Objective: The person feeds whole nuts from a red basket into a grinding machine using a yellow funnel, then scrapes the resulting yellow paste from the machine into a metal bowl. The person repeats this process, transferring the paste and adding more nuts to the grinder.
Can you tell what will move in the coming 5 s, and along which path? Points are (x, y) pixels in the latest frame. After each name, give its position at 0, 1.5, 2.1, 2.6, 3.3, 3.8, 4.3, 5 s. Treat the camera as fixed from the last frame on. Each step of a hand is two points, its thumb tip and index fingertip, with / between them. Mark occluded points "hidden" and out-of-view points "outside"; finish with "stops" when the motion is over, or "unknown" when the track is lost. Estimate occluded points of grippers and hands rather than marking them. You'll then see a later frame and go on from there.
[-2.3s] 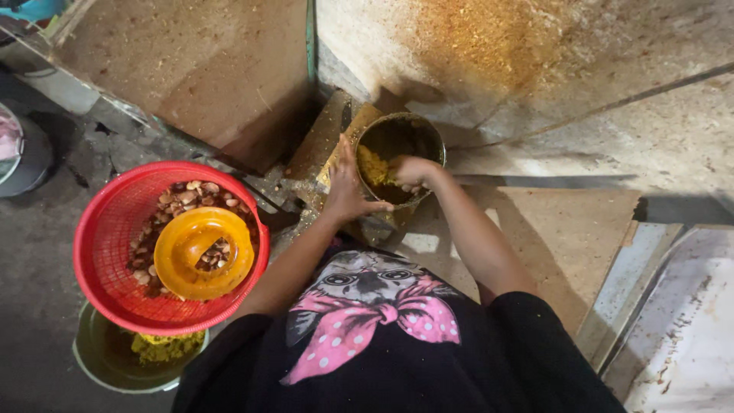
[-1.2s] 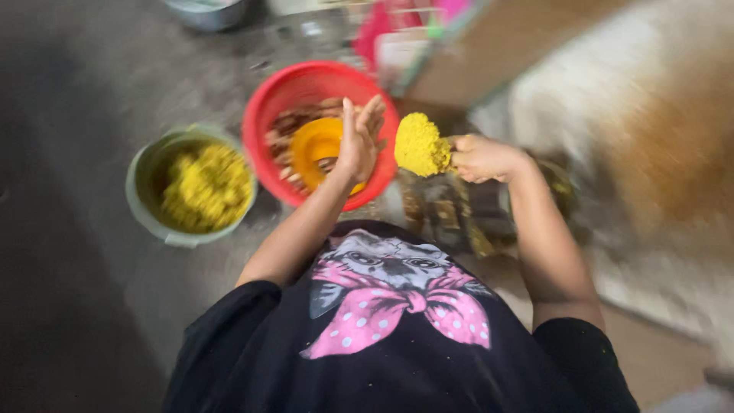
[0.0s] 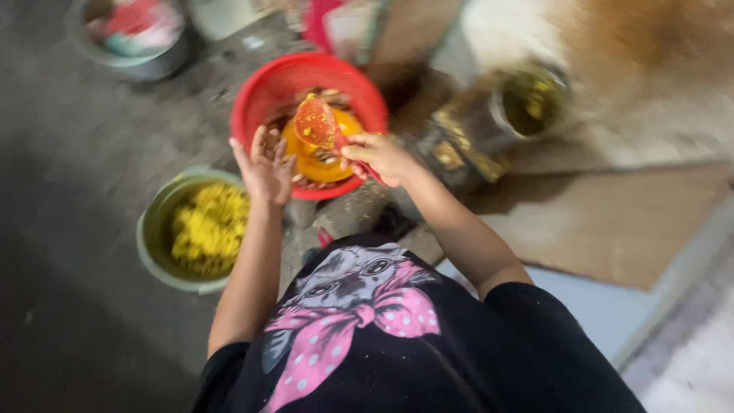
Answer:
orange-red plastic spoon: (328, 133) hidden hidden hidden (541, 139) (404, 159) (226, 180) (446, 148)
left hand: (233, 143)/(267, 126) (483, 191)/(484, 126) (484, 192)/(484, 123) (489, 192)/(483, 121) (479, 160)/(461, 131) (343, 164)/(349, 160) (244, 273)/(247, 266) (363, 151)/(365, 153)
right hand: (346, 151)/(340, 152) (496, 175)/(494, 179) (460, 179)/(457, 184) (468, 161)/(465, 162) (528, 161)/(529, 163) (410, 183)/(401, 171) (245, 207)/(237, 173) (457, 174)/(447, 149)

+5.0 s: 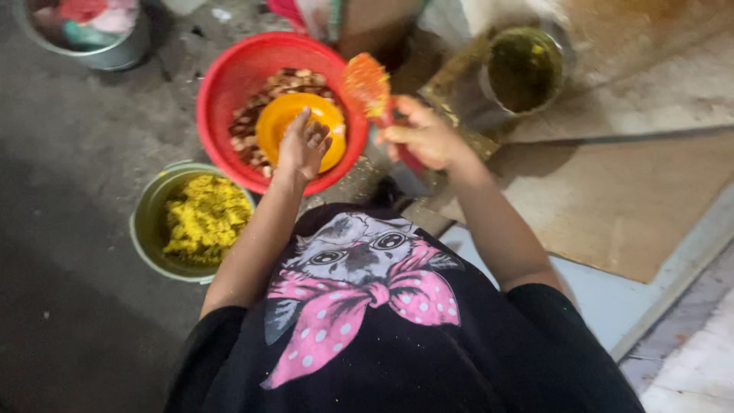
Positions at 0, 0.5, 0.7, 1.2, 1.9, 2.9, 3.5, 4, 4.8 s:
orange-red plastic spoon: (377, 103) (510, 114) hidden hidden hidden hidden (481, 116) (511, 112) (184, 140)
left hand: (305, 116)/(308, 118) (447, 125)/(435, 87) (464, 154)/(454, 84) (460, 155)/(447, 88) (461, 156)/(447, 89) (461, 156)/(446, 84) (467, 156)/(433, 93) (435, 128)/(412, 96) (177, 232)/(189, 224)
right hand: (389, 130)/(380, 105) (530, 113)/(528, 112) (505, 116)/(509, 114) (473, 147)/(475, 145) (459, 126)/(454, 127) (441, 127)/(443, 127) (481, 130)/(476, 129) (514, 126)/(513, 129) (211, 152)/(194, 134)

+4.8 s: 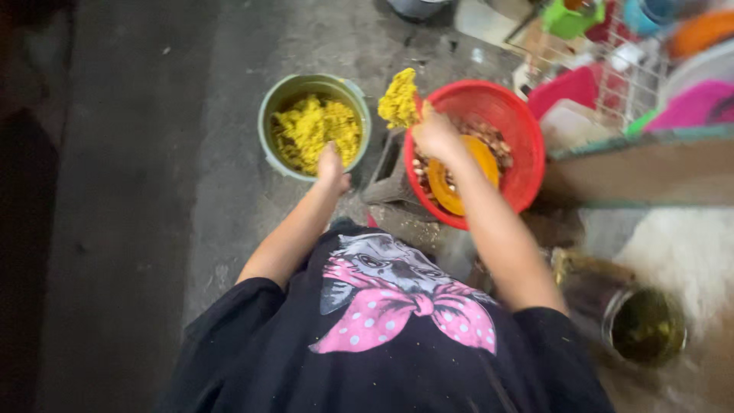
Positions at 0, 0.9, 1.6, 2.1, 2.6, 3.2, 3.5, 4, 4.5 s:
orange-red plastic spoon: (417, 106) (569, 268) (598, 331) hidden hidden hidden hidden hidden hidden
left hand: (331, 142)/(338, 145) (473, 164)/(486, 170) (560, 348)/(605, 290) stops
right hand: (421, 129)/(425, 109) (555, 285)/(562, 270) (595, 337)/(590, 333) (572, 346)/(570, 344) (581, 341)/(576, 343) (579, 354)/(584, 360) (595, 350)/(598, 355) (565, 349)/(564, 348) (530, 314)/(532, 311)

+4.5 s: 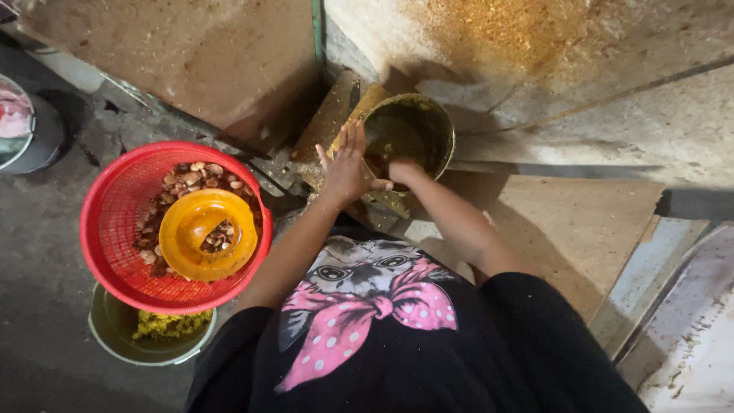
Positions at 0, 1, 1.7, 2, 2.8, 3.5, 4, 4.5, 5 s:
orange-red plastic spoon: hidden hidden (398, 130) (428, 120) (128, 226) (281, 185) (416, 172) (490, 161) (465, 157)
yellow plastic funnel: (208, 234) (208, 234) (208, 234) (208, 234) (208, 234) (208, 234) (220, 195) (375, 125) (429, 113)
left hand: (390, 191)/(356, 122) (393, 195)/(357, 125) (247, 193)/(213, 191) (191, 239)/(159, 253) outside/(127, 381) (191, 218)/(201, 214) (220, 219)/(222, 221) (325, 156)/(328, 144) (392, 149)/(376, 140)
right hand: (383, 172)/(385, 165) (383, 152)/(377, 143) (408, 150)/(398, 144) (435, 146)/(424, 138) (138, 249)/(105, 230) (270, 209)/(265, 208) (414, 193)/(411, 181) (488, 188)/(490, 172) (466, 184)/(466, 172)

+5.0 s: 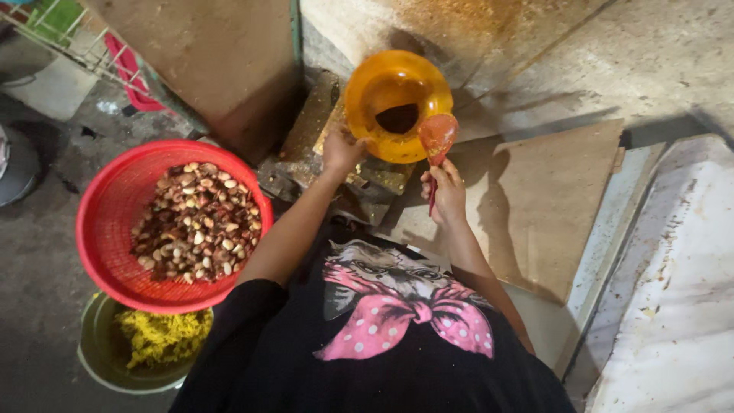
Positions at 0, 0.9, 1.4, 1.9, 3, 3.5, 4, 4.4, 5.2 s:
orange-red plastic spoon: (436, 149) (189, 179) (214, 170) (248, 158) stops
yellow plastic funnel: (398, 106) (377, 112) stops
handful of nuts: hidden hidden hidden hidden (172, 214) (186, 199) (214, 176) (265, 137) (393, 60)
left hand: (366, 140)/(351, 133) (210, 209)/(215, 217) (235, 209)/(226, 204) (190, 260)/(144, 218) (193, 231)/(147, 197) (205, 222)/(176, 177) (223, 198)/(204, 152) (277, 157)/(266, 107) (401, 77)/(396, 53)
right hand: (434, 169)/(433, 158) (311, 192)/(309, 190) (356, 174)/(352, 172) (272, 167)/(276, 159) (158, 200)/(174, 193) (193, 178)/(193, 179) (216, 150)/(215, 159) (273, 109)/(263, 121) (387, 43)/(380, 53)

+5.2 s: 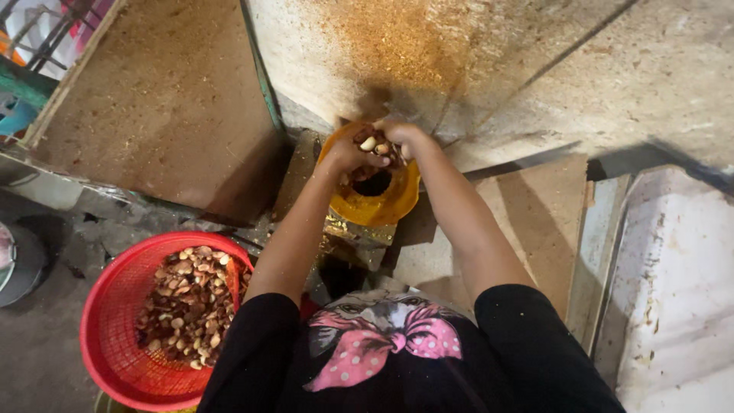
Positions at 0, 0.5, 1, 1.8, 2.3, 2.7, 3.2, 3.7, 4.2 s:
handful of nuts: (376, 146) (370, 163) (374, 192) (376, 227) (374, 228) (373, 227) (371, 225) (368, 224) (364, 221)
left hand: (385, 164)/(378, 139) (376, 188)/(365, 145) (379, 200)/(373, 175) (371, 253)/(377, 226) (368, 247)/(366, 226) (363, 248)/(367, 222) (360, 243)/(364, 202) (356, 235)/(355, 206) (364, 240)/(355, 201)
right hand: (368, 128)/(362, 139) (377, 138)/(381, 152) (383, 175)/(383, 174) (384, 234)/(386, 222) (386, 234)/(386, 219) (386, 237)/(385, 220) (374, 241)/(381, 218) (370, 242)/(382, 216) (375, 222)/(384, 209)

